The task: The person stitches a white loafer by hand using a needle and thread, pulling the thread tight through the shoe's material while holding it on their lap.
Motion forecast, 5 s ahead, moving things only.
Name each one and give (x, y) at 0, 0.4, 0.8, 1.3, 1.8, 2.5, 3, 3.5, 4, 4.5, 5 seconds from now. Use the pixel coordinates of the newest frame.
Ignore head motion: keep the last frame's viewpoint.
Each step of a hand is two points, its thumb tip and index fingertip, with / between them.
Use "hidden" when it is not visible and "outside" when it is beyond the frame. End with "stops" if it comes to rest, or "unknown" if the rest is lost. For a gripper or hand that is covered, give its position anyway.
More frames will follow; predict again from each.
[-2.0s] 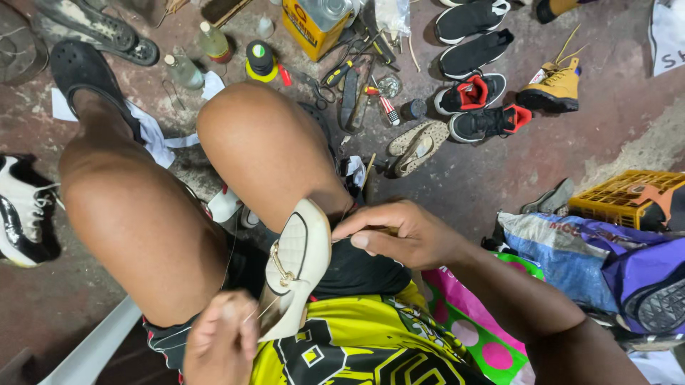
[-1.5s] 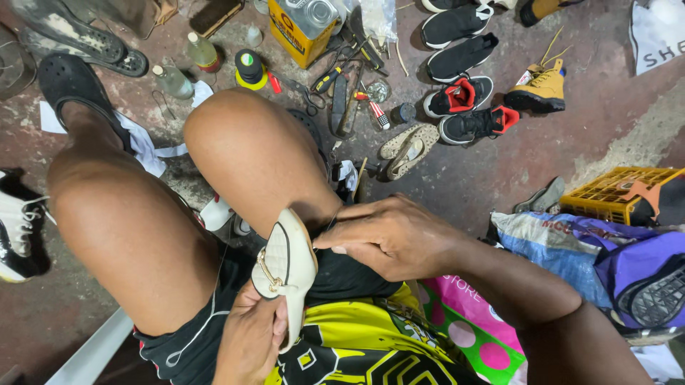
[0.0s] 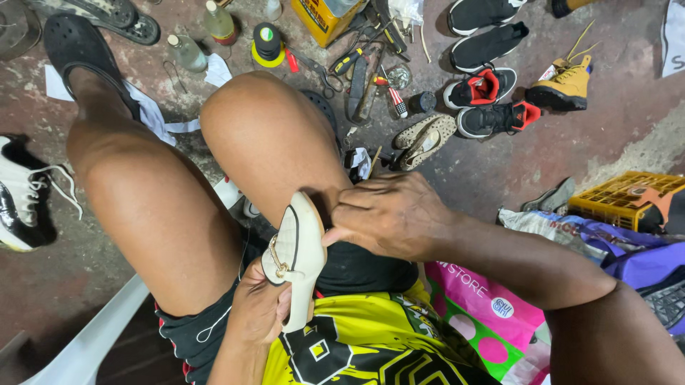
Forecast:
white loafer with gold buckle: (296, 257) (294, 254) (297, 255) (262, 203) (262, 203) (262, 203) (262, 203) (262, 203) (295, 252) (313, 245) (302, 247)
stitching awl: (341, 208) (356, 185) (373, 158) (369, 157) (363, 211) hidden hidden (375, 212) (349, 199) (384, 191) (353, 194)
white thread: (217, 320) (219, 319) (343, 204) (325, 211) (311, 220) (316, 249) (300, 236) (333, 219) (341, 202) (367, 205) (254, 300)
left hand: (292, 269)/(292, 269) (287, 267)/(289, 265) (284, 274)/(290, 268) (293, 268)/(292, 239) (308, 236)/(303, 227) (336, 259)/(290, 208) (333, 265)/(264, 208) (237, 283)/(220, 250) (257, 275)/(259, 271) (287, 250)/(278, 245) (206, 339)/(207, 373)
right hand: (333, 244)/(349, 219) (319, 241)/(354, 212) (372, 188)/(393, 175) (366, 212)/(398, 199) (348, 264)/(329, 219) (315, 246)/(317, 235) (459, 90)/(466, 67) (379, 199)/(339, 175) (324, 230)/(299, 168) (356, 216)/(345, 161) (328, 233)/(310, 174)

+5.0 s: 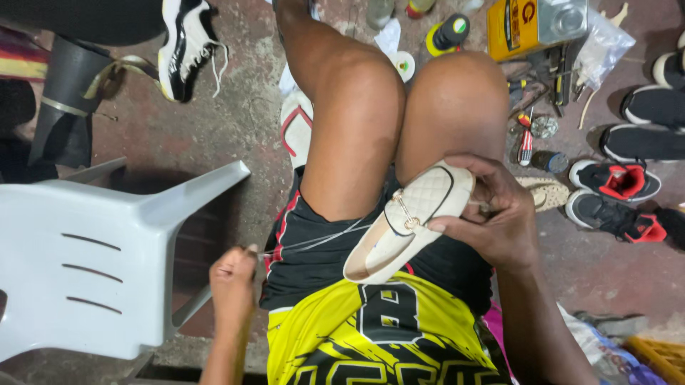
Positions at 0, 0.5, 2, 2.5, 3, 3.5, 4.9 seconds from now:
white loafer with gold buckle: (410, 222) (424, 215) (387, 230) (414, 229) (444, 264) (399, 257) (403, 248)
stitching awl: (479, 205) (482, 207) (493, 168) (508, 168) (512, 208) (516, 244) (537, 283)
white thread: (310, 242) (380, 230) (454, 211) (342, 245) (360, 286) (477, 189) (516, 216)
left hand: (258, 249)/(245, 276) (392, 231)/(375, 227) (376, 244)/(386, 249) (398, 273)/(405, 244) (425, 313)/(414, 294) (372, 272)/(407, 214) (380, 250)/(401, 244)
right hand: (431, 225)/(451, 166) (432, 223)/(454, 158) (481, 181)/(470, 197) (485, 177)/(480, 198) (535, 228)/(500, 194) (555, 215)/(510, 202) (506, 255)/(502, 232)

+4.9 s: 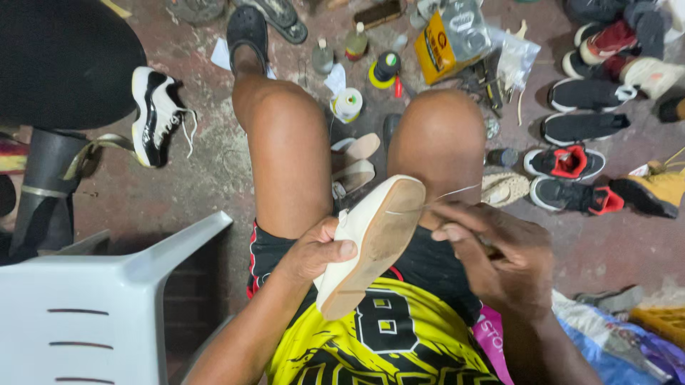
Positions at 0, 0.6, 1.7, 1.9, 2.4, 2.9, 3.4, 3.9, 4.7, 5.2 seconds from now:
white loafer with gold buckle: (369, 246) (368, 232) (375, 207) (375, 207) (386, 236) (393, 226) (396, 214) (391, 229) (392, 211) (388, 213)
stitching awl: (482, 246) (455, 230) (454, 219) (449, 215) (470, 242) (471, 246) (448, 225) (438, 223) (428, 221) (423, 221)
white thread: (452, 192) (443, 184) hidden hidden (268, 227) (274, 211) (277, 214) (280, 216) (295, 200) (309, 191)
left hand: (351, 253)/(372, 246) (354, 249)/(371, 246) (368, 260)/(380, 254) (376, 257)/(383, 248) (211, 225)/(210, 228) (347, 255)/(342, 241) (355, 243)/(370, 245) (380, 251)/(384, 250) (384, 242)/(381, 247) (368, 249)/(370, 254)
right hand: (452, 227)/(443, 208) (430, 217)/(415, 196) (435, 218)/(423, 209) (431, 214)/(431, 211) (466, 246)/(462, 247) (478, 255)/(468, 243) (458, 235)/(445, 219) (470, 243)/(434, 228) (449, 235)/(432, 215) (415, 230)/(444, 217)

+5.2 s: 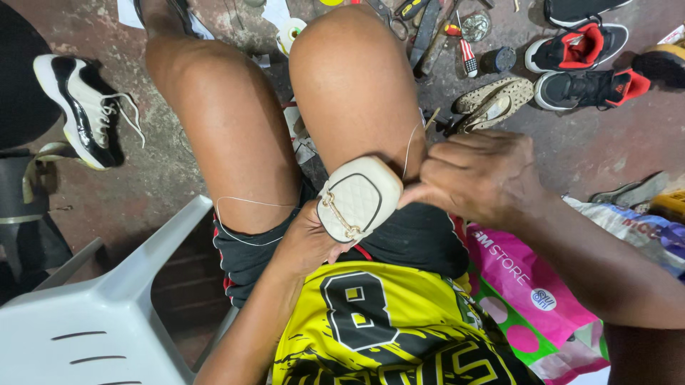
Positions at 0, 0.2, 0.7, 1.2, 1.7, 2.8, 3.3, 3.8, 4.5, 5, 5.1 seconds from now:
white loafer with gold buckle: (358, 201) (352, 199) (341, 176) (341, 176) (341, 176) (341, 176) (341, 176) (341, 176) (344, 206) (358, 194) (357, 198)
stitching awl: (409, 189) (407, 188) (437, 171) hidden hidden hidden hidden (453, 195) (408, 184) (420, 183) (420, 189)
white thread: (252, 202) (247, 192) (392, 182) (394, 185) (399, 187) (403, 215) (396, 219) (409, 203) (278, 245) (342, 233) (404, 184)
left hand: (359, 222)/(361, 228) (352, 224)/(349, 228) (278, 241)/(282, 220) (398, 199)/(385, 189) (399, 201)/(388, 188) (414, 231)/(408, 161) (421, 236)/(397, 155) (296, 230)/(281, 182) (211, 267)/(208, 302) (332, 223)/(327, 231) (341, 218)/(347, 211)
right hand: (401, 203)/(432, 181) (396, 198)/(442, 175) (426, 179)/(468, 161) (413, 196)/(445, 180) (405, 197)/(435, 180) (414, 180)/(420, 178) (503, 169)/(481, 157) (438, 225)/(416, 155) (371, 215)/(362, 150) (378, 211)/(374, 145) (376, 215)/(382, 133)

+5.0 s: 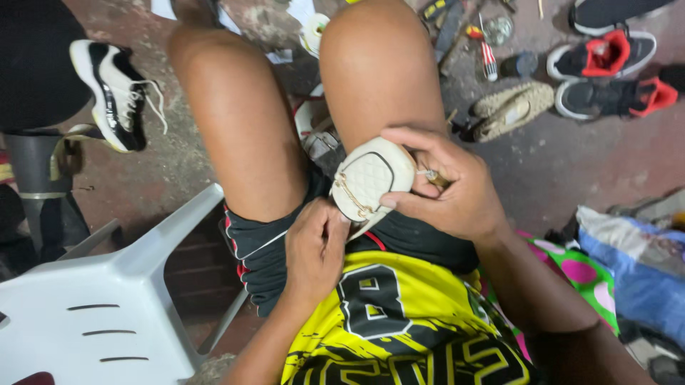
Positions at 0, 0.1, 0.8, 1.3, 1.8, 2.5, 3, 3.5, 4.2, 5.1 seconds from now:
white loafer with gold buckle: (371, 184) (371, 188) (348, 194) (356, 199) (366, 198) (344, 186) (335, 207) (338, 205) (385, 191) (364, 206)
stitching awl: (433, 178) (434, 184) (453, 147) (472, 112) (453, 110) (385, 167) (339, 205) (357, 202) hidden (478, 204)
white thread: (351, 225) (417, 177) (393, 193) (419, 161) (405, 160) (385, 166) (405, 149) (399, 147) (276, 182) (259, 190)
left hand: (342, 214)/(337, 222) (351, 210)/(358, 203) (335, 215)/(318, 220) (351, 225)/(356, 205) (347, 231)/(358, 220) (349, 195)/(319, 123) (328, 226)/(319, 158) (345, 220)/(338, 155) (409, 215)/(410, 157) (288, 229)/(302, 228)
right hand: (389, 204)/(389, 137) (387, 208)/(399, 125) (397, 205)/(404, 197) (467, 154)/(452, 178) (431, 132)/(431, 154) (449, 159)/(425, 140) (374, 211)/(343, 194) (403, 222)/(370, 196) (458, 222)/(432, 199) (460, 207)/(436, 188)

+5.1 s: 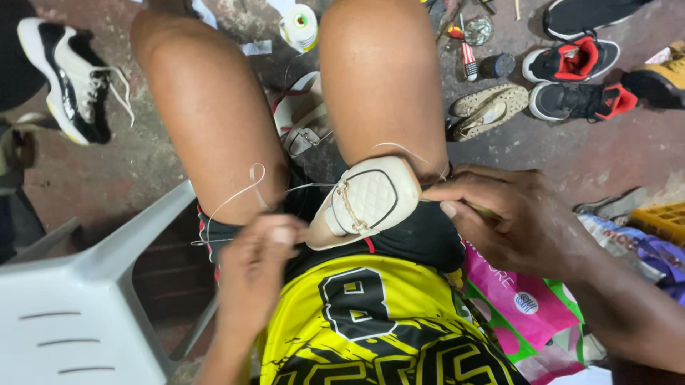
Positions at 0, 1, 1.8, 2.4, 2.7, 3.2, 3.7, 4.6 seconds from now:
white loafer with gold buckle: (364, 203) (383, 197) (389, 187) (376, 192) (385, 190) (378, 194) (374, 197) (369, 206)
stitching awl: (471, 205) (457, 209) (472, 173) (453, 181) (464, 181) (465, 186) (440, 194) hidden
white thread: (252, 187) (265, 232) (256, 221) (224, 230) (234, 229) (290, 249) (250, 220) (249, 216)
left hand: (280, 228)/(295, 227) (394, 229)/(405, 197) (127, 249)/(79, 232) (287, 237)/(287, 240) (336, 238)/(313, 179) (250, 262)/(258, 269) (359, 215)/(366, 222) (370, 227)/(386, 217)
right hand: (454, 209)/(430, 190) (473, 211)/(455, 197) (476, 180)/(466, 175) (461, 189)/(449, 180) (472, 186)/(460, 178) (469, 198)/(453, 184) (465, 206)/(438, 191) (456, 218)/(435, 202)

